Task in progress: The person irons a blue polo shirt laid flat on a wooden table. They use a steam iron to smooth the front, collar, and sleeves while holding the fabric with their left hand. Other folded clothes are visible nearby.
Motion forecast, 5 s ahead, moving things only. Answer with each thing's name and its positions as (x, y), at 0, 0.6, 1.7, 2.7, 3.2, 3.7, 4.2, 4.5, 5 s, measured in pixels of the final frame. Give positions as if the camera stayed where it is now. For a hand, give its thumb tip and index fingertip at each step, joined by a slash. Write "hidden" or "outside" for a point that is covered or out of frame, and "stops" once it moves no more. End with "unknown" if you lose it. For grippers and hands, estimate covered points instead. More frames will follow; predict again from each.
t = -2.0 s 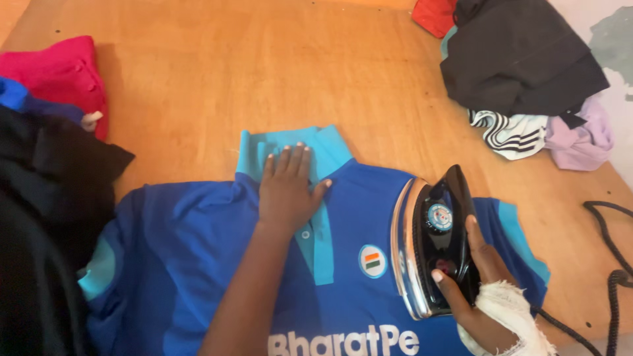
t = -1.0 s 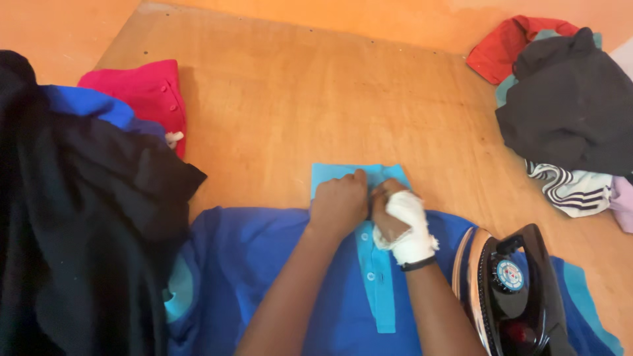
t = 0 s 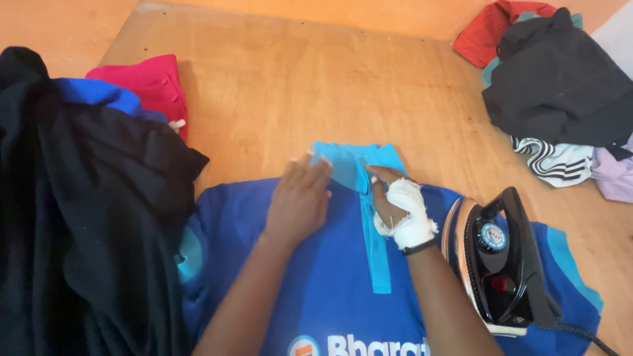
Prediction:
black and chrome iron: (493, 263) (493, 263) (493, 263) (493, 263) (493, 263) (493, 263) (493, 263) (485, 256) (439, 261)
left hand: (328, 196)/(326, 165) (352, 200)/(352, 173) (362, 229)/(362, 225) (375, 238)/(376, 240) (376, 238)/(375, 233) (380, 235)/(377, 228) (367, 214)/(371, 187) (356, 202)/(349, 171) (357, 203)/(349, 167)
right hand: (375, 180)/(369, 167) (365, 176)/(372, 177) (371, 244)/(381, 241) (394, 243)/(388, 237) (382, 244)/(388, 238) (390, 244)/(405, 234) (489, 253)/(522, 223) (509, 270)/(521, 213) (475, 271)/(459, 216)

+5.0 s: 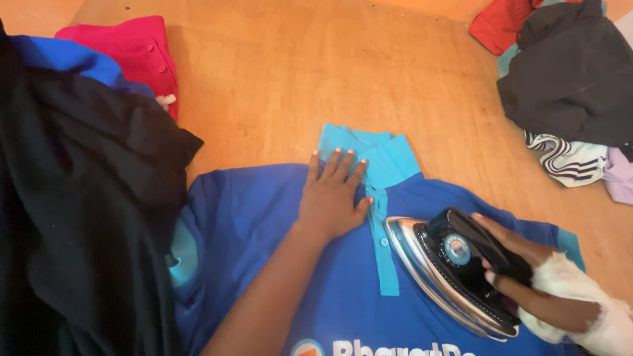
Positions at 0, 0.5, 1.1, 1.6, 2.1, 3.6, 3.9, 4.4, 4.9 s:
black and chrome iron: (458, 270) (446, 248) (440, 249) (437, 240) (477, 301) (397, 278) (392, 293) (377, 260) (363, 250)
left hand: (369, 200)/(363, 160) (362, 198)/(366, 167) (359, 196)/(363, 165) (363, 197)/(356, 161) (346, 195)/(337, 148) (268, 152)/(242, 164) (259, 155)/(236, 162) (261, 156)/(231, 159) (270, 156)/(236, 167)
right hand: (493, 281)/(479, 221) (472, 248)/(451, 200) (454, 247)/(428, 196) (449, 236)/(433, 186) (512, 307)/(478, 255) (413, 259)/(410, 228) (411, 261)/(416, 249) (396, 243)/(400, 224) (384, 233)/(383, 207)

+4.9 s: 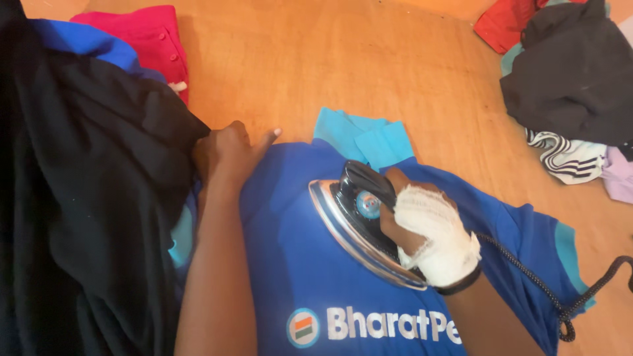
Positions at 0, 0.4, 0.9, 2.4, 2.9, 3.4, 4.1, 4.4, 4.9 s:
black and chrome iron: (364, 222) (366, 273) (427, 313) (390, 203) (384, 215) (382, 254) (405, 243) (398, 173) (401, 162)
left hand: (274, 134)/(240, 145) (276, 133)/(242, 148) (261, 125)/(240, 133) (325, 172)/(322, 144) (324, 165)/(322, 152) (325, 170)/(315, 144) (327, 175)/(321, 140) (330, 171)/(330, 135) (323, 169)/(311, 142)
right hand: (384, 209)/(383, 185) (398, 275)/(390, 238) (461, 342)/(452, 321) (402, 186)/(398, 162) (394, 203)/(390, 186) (401, 253)/(386, 234) (425, 242)/(422, 221) (406, 157)/(413, 147) (404, 138)/(413, 98)

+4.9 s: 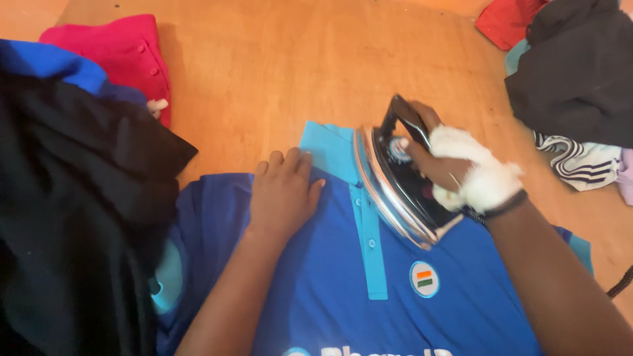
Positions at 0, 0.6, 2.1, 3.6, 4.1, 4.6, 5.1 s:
black and chrome iron: (404, 174) (375, 163) (334, 139) (388, 132) (404, 125) (463, 235) (456, 204)
left hand: (321, 184)/(306, 156) (318, 184)/(304, 164) (319, 185)/(305, 179) (320, 181)/(302, 181) (317, 181)/(301, 178) (315, 176)/(297, 175) (371, 221)/(368, 184)
right hand: (406, 149)/(414, 104) (364, 139)/(367, 89) (331, 118)/(342, 97) (389, 115)/(394, 98) (410, 104)/(415, 86) (475, 223)/(464, 176) (463, 188)/(471, 157)

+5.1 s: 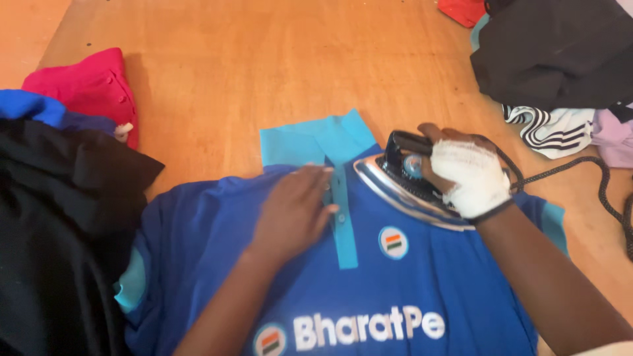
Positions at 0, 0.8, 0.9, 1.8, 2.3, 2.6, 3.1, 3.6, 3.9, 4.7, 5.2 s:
black and chrome iron: (413, 181) (404, 160) (409, 171) (396, 158) (421, 190) (401, 159) (430, 180) (424, 158) (435, 183) (418, 128) (462, 117)
blue polo shirt with light blue collar: (341, 262) (343, 246) (343, 246) (343, 246) (343, 246) (343, 246) (343, 246) (343, 246) (343, 246) (341, 227) (399, 201)
left hand: (332, 208)/(325, 173) (347, 182)/(334, 153) (346, 179)/(333, 151) (329, 176)/(327, 150) (333, 176)/(327, 155) (345, 184)/(323, 150) (345, 186)/(327, 152) (345, 183)/(326, 148) (349, 184)/(331, 149) (390, 227)/(364, 178) (480, 215)/(453, 176)
right hand: (416, 164)/(421, 134) (408, 143)/(415, 126) (413, 152)/(415, 137) (394, 141)/(408, 128) (424, 170)/(431, 154) (402, 141)/(417, 131) (439, 164)/(451, 145) (435, 137)/(449, 129) (451, 167)/(456, 157) (432, 107)/(443, 101) (472, 98)/(488, 93)

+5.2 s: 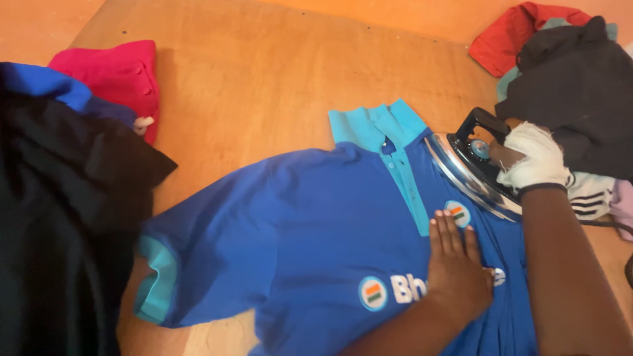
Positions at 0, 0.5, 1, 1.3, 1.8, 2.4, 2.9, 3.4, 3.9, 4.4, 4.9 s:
black and chrome iron: (477, 165) (491, 186) (490, 190) (486, 193) (485, 195) (481, 195) (347, 259) (307, 274) (307, 225) (309, 283) (306, 249)
blue polo shirt with light blue collar: (405, 242) (408, 259) (392, 276) (388, 280) (392, 273) stops
left hand: (489, 270)/(465, 225) (431, 350)/(408, 290) (311, 322)/(292, 270) (247, 249)/(227, 209) (322, 206)/(309, 173) (324, 203)/(312, 167) (240, 158)/(261, 137) (222, 148)/(260, 149) (266, 180)/(269, 163) (244, 156)/(259, 153) (255, 162)/(264, 169)
right hand: (489, 148)/(506, 145) (495, 161)/(507, 146) (504, 177)/(508, 158) (502, 176)/(508, 158) (503, 181)/(510, 161) (471, 177)/(498, 173) (345, 225)/(360, 189) (320, 286)/(331, 212) (317, 225)/(318, 165) (331, 290)/(323, 216) (326, 258)/(329, 189)

